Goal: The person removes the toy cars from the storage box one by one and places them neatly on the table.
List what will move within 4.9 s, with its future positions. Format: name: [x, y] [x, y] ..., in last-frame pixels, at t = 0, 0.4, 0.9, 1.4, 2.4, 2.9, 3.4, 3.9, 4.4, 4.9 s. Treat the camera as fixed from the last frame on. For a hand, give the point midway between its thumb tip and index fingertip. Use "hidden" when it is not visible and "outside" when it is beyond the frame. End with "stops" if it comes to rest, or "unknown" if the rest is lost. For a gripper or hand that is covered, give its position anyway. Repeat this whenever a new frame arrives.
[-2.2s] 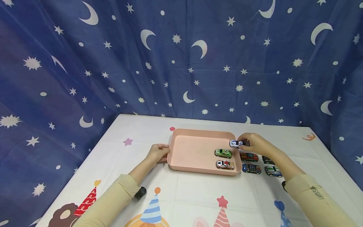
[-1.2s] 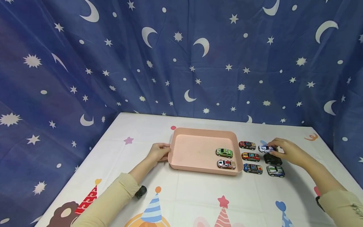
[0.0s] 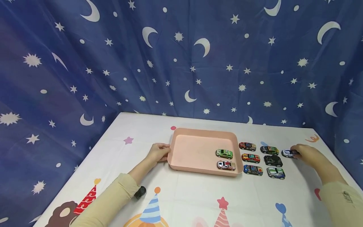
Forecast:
right hand: [293, 154] [292, 154] [291, 153] [280, 152] [243, 146] [231, 148] [226, 150] [224, 152] stops

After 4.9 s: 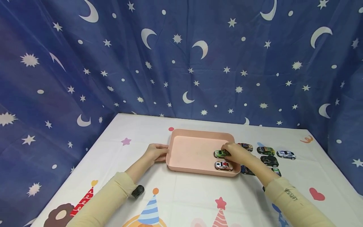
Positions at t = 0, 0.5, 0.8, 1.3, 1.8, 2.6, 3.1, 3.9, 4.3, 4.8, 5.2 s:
light green toy car: [222, 154] [222, 153] [223, 154] [228, 153] [235, 153] [266, 156] [281, 159] [291, 163] stops
right hand: [222, 154] [223, 154] [224, 155] [229, 153] [236, 155] [266, 158] [283, 161] [293, 164] [292, 164] [294, 164] [288, 160]

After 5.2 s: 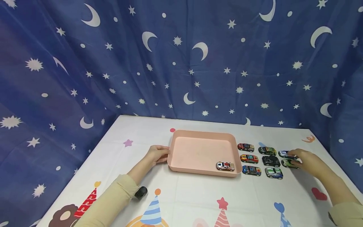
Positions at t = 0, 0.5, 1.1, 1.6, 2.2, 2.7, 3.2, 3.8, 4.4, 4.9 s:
right hand: [290, 160] [284, 158] [270, 154] [244, 155] [227, 161] [225, 166] [224, 167] [223, 167] [225, 166] [229, 165]

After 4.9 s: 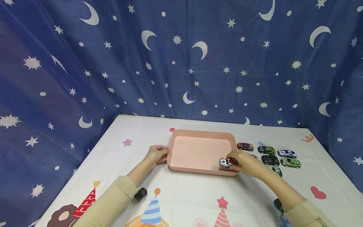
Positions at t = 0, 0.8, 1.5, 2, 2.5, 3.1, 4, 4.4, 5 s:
white and red toy car: [228, 163] [250, 162] [270, 165] [283, 166] [292, 169] [294, 172] [293, 172] stops
right hand: [228, 164] [248, 165] [269, 167] [282, 168] [291, 171] [295, 174] stops

